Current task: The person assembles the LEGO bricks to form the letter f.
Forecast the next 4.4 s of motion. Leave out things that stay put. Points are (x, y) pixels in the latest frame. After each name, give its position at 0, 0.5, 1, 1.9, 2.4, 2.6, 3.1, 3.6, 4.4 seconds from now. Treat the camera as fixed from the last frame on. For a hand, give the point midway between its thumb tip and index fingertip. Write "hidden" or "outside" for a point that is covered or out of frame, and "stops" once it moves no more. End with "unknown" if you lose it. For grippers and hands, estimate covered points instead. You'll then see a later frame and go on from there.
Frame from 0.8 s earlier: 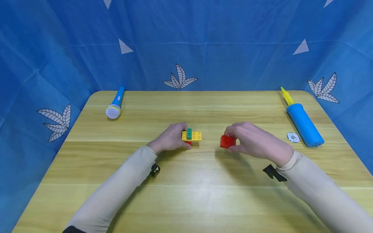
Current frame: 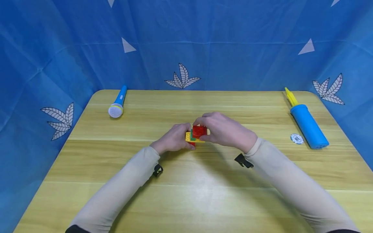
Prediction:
red LEGO brick: (199, 131) (198, 131) (198, 131) (200, 130) (199, 120) (200, 118) (202, 116) (205, 116) (203, 126)
yellow, green and red LEGO assembly: (192, 138) (192, 139) (192, 139) (194, 138) (198, 132) (200, 131) (201, 128) (203, 128) (200, 135)
left hand: (195, 142) (197, 141) (196, 141) (198, 140) (202, 135) (202, 136) (202, 126) (203, 127) (201, 135)
right hand: (199, 135) (197, 134) (197, 134) (199, 133) (201, 134) (200, 131) (202, 127) (204, 127) (200, 133)

